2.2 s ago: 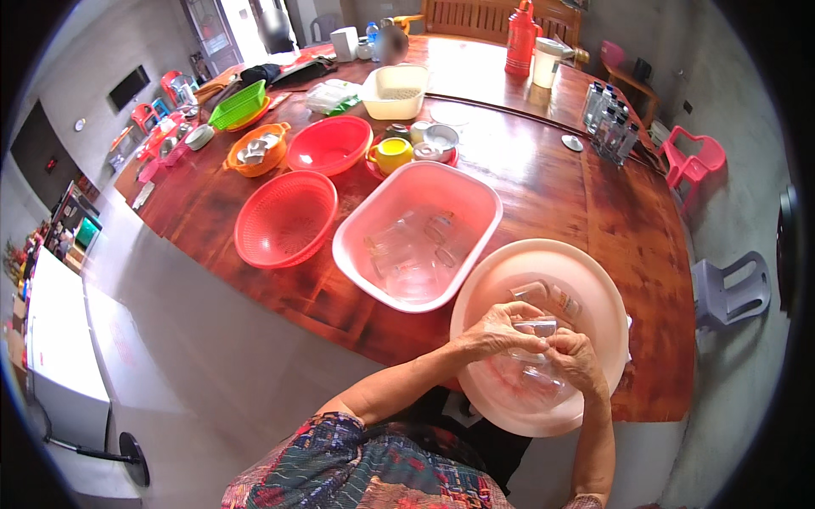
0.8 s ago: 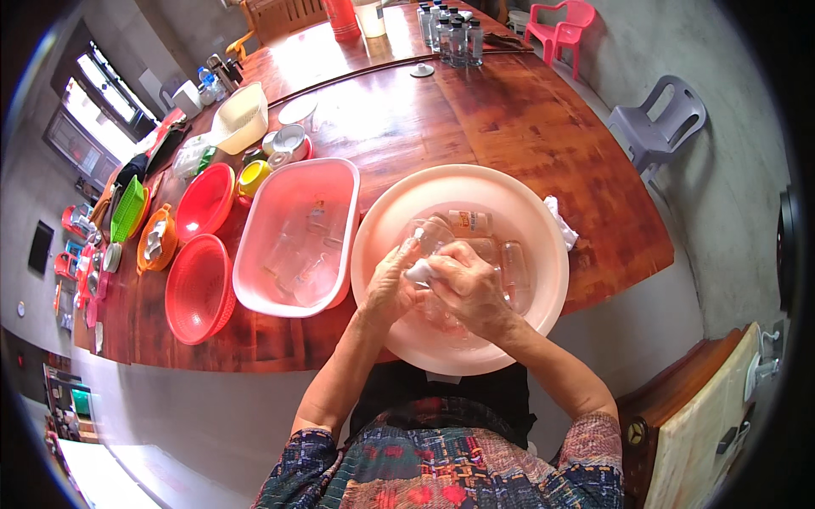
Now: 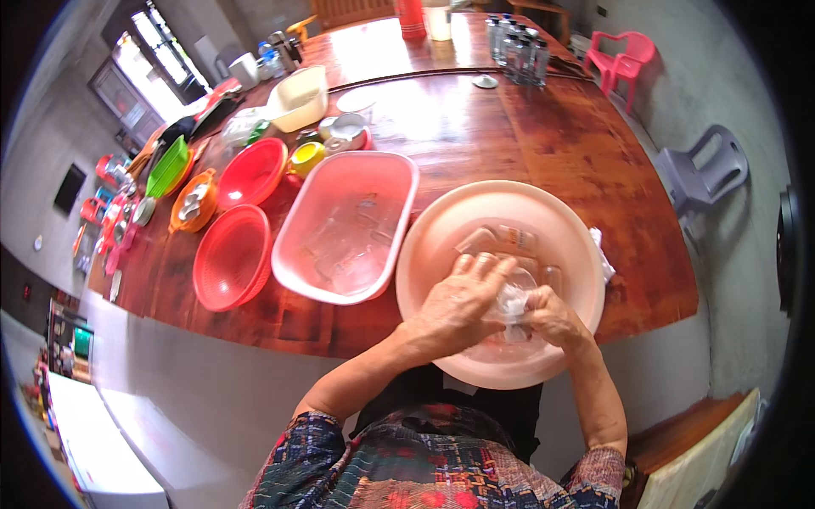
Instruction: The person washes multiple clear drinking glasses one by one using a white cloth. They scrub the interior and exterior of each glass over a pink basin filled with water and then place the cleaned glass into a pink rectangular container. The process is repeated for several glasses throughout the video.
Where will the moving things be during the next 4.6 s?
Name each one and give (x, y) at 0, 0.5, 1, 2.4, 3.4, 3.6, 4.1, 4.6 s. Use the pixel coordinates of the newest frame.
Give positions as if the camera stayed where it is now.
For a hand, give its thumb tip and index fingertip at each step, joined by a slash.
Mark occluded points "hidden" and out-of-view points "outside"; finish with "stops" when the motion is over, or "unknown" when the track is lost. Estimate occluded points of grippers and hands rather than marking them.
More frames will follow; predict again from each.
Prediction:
white cloth: (513, 300) (512, 312) (511, 309) hidden (486, 272) (499, 237) (469, 293) (480, 296)
clear glass mug: (513, 291) (400, 229) (362, 216) (361, 226) stops
left hand: (501, 325)/(513, 262) (425, 253)/(393, 212) (374, 230)/(346, 206) (472, 244)/(460, 222) (476, 225)/(483, 230) (478, 227)/(492, 229) (455, 216)/(470, 219) (454, 217)/(469, 224)
right hand: (511, 314)/(507, 319) (513, 311)/(501, 308) (510, 307)/(502, 310) (448, 323)/(451, 319) (500, 270)/(500, 260) (508, 235)/(505, 231) (477, 289)/(477, 290) (486, 293)/(485, 293)

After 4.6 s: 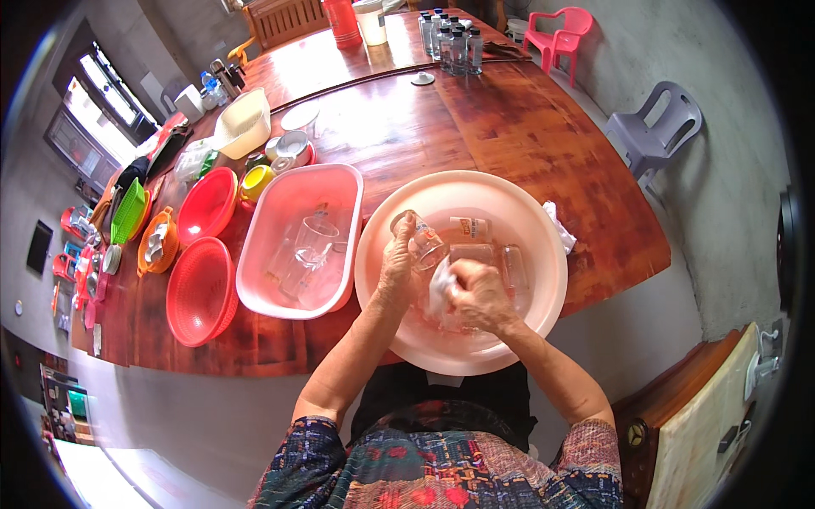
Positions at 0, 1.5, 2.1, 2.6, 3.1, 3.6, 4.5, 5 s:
white cloth: (442, 288) hidden (410, 230) (418, 231) (425, 232) (433, 233) (464, 240) (446, 271)
clear drinking glass: (419, 239) (415, 239) (423, 244) (414, 234) (414, 234) (439, 254) (434, 239) (415, 240)
left hand: (404, 216)/(420, 220) (408, 219)/(411, 220) (404, 225)/(436, 225) (440, 232)/(413, 207) (451, 245)/(426, 212) (468, 268)/(451, 231) (444, 237)/(443, 217) (423, 223)/(430, 214)
right hand: (447, 284)/(446, 284) (428, 307)/(423, 291) (424, 235)/(421, 217) (440, 265)/(439, 259) (444, 341)/(439, 338) (453, 232)/(446, 217) (471, 249)/(465, 242) (459, 278)/(454, 267)

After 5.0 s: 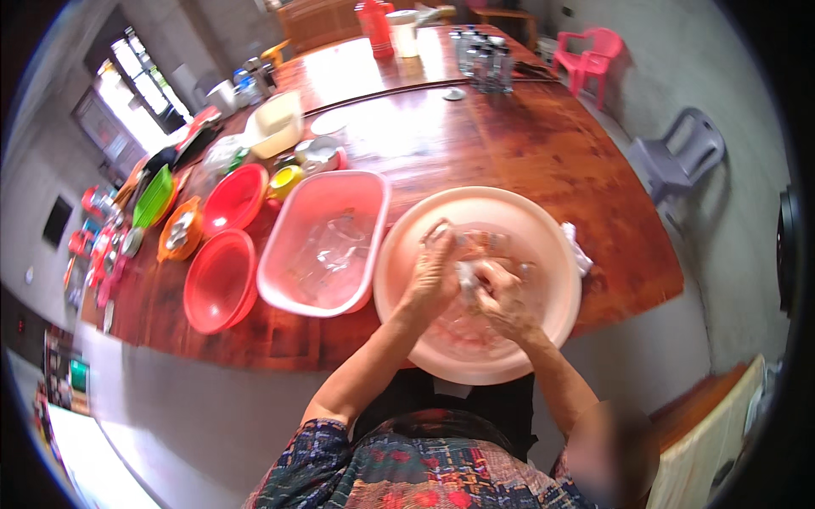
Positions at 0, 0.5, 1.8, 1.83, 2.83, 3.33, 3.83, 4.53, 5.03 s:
white cloth: (467, 282) (479, 307) (505, 275) (509, 271) (479, 275) (433, 271) (460, 276) (440, 288) (443, 274)
clear drinking glass: (441, 249) (455, 263) (343, 272) (342, 273) (333, 287) stops
clear drinking glass: (492, 296) (492, 296) (492, 296) (492, 296) (437, 284) (445, 262) (440, 273) (445, 268) (438, 270)
left hand: (450, 234)/(456, 226) (466, 279)/(450, 237) (373, 282)/(365, 245) (384, 275)/(377, 246) (439, 272)/(442, 279) (433, 254)/(456, 255) (440, 249)/(450, 252) (430, 248)/(448, 252) (428, 246)/(444, 254)
right hand: (479, 290)/(476, 280) (488, 313)/(483, 308) (518, 280)/(516, 268) (521, 277)/(520, 266) (477, 292)/(478, 283) (445, 288)/(438, 270) (472, 279)/(471, 274) (449, 298)/(450, 288) (461, 331)/(460, 326)

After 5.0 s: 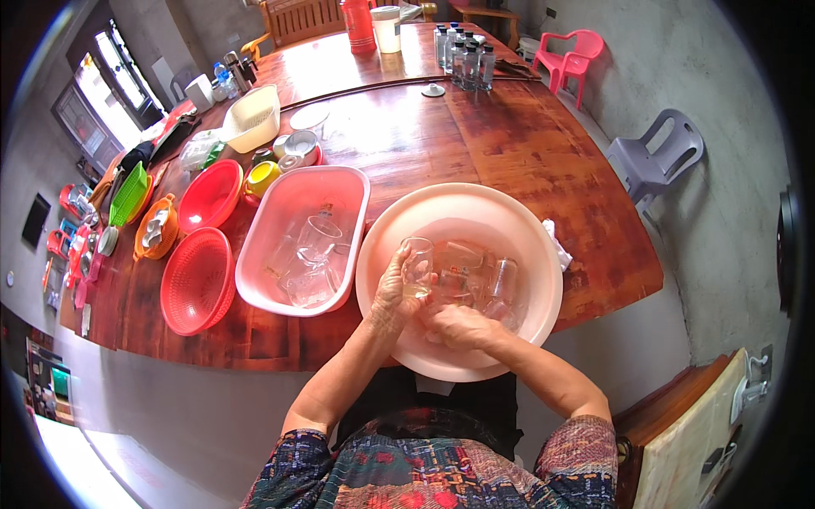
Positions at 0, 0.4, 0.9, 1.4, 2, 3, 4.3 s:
white cloth: (422, 271) (424, 260) (449, 282) (440, 273) (436, 278) (430, 261) (429, 233)
clear drinking glass: (416, 267) (427, 274) (431, 256) (432, 266) (438, 264) (440, 257) (428, 247)
left hand: (404, 243)/(420, 251) (424, 251)/(436, 249) (417, 246)/(419, 248) (410, 245)/(414, 255) (423, 239)/(420, 254) (417, 239)/(422, 244) (437, 263)/(428, 242)
right hand: (440, 328)/(439, 323) (437, 264)/(432, 248) (458, 287)/(449, 280) (450, 278)/(446, 269) (436, 287)/(429, 271) (429, 266)/(426, 253) (439, 231)/(436, 228)

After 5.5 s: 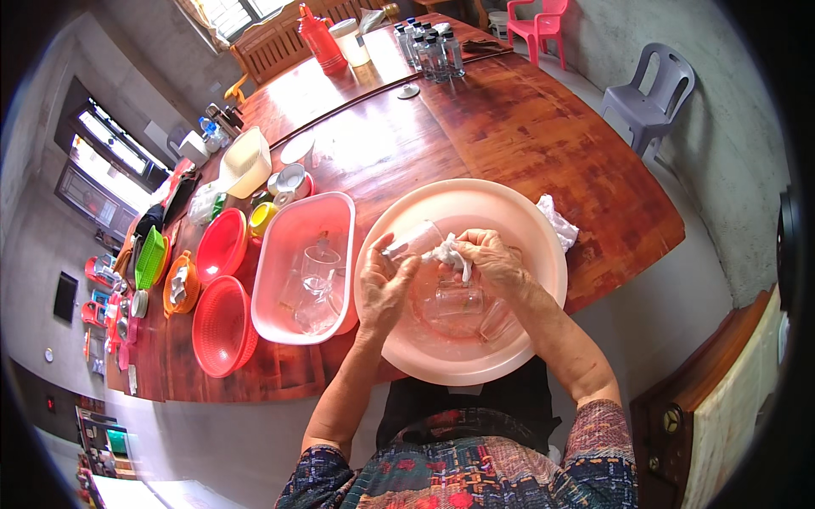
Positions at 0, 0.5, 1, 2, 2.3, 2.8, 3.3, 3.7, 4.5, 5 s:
white cloth: (450, 256) (427, 248) (458, 257) (456, 248) (468, 236) (457, 259) (438, 304) (425, 273) (410, 273) (459, 284)
clear drinking glass: (413, 243) (430, 281) (381, 262) (279, 260) stops
clear drinking glass: (457, 300) (457, 300) (457, 300) (457, 300) (457, 300) (438, 285) (424, 277) (435, 279) (425, 256) (416, 260)
left hand: (419, 263)/(399, 239) (419, 263)/(429, 258) (387, 285)/(364, 247) (288, 261)/(264, 247) (428, 291)/(429, 273) (441, 301)/(426, 287) (416, 256)/(430, 260) (429, 257)/(448, 252) (412, 252)/(436, 248) (434, 253)/(426, 248)
right hand: (450, 241)/(446, 251) (434, 265)/(432, 256) (466, 265)/(463, 259) (469, 257)/(463, 249) (475, 248)/(473, 240) (464, 265)/(462, 260) (447, 285)/(438, 282) (427, 247)/(424, 244) (415, 280)/(410, 264) (453, 271)/(457, 264)

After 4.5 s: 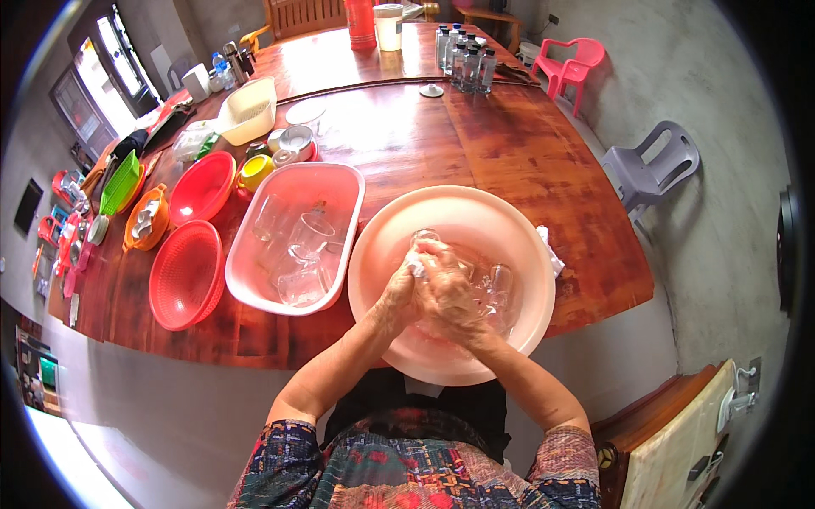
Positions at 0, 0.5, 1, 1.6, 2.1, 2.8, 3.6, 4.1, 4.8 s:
white cloth: (415, 265) (446, 287) (443, 314) (456, 242) (450, 247) (442, 254) (442, 259) (434, 267) (445, 318)
clear drinking glass: (427, 252) (422, 253) (416, 255) (450, 261) (422, 258) (424, 260) (430, 256) (435, 264) (438, 263)
left hand: (413, 245)/(435, 247) (440, 251)/(429, 245) (444, 271)/(423, 239) (464, 281)/(445, 247) (420, 249)/(420, 243) (419, 236)/(428, 237) (415, 235)/(428, 235) (425, 243)/(443, 248) (454, 278)/(431, 235)
right hand: (419, 273)/(417, 255) (444, 273)/(448, 268) (446, 306)/(441, 303) (466, 246)/(449, 246) (435, 320)/(430, 313) (445, 254)/(440, 247) (451, 266)/(450, 252) (445, 297)/(424, 269) (461, 310)/(450, 305)

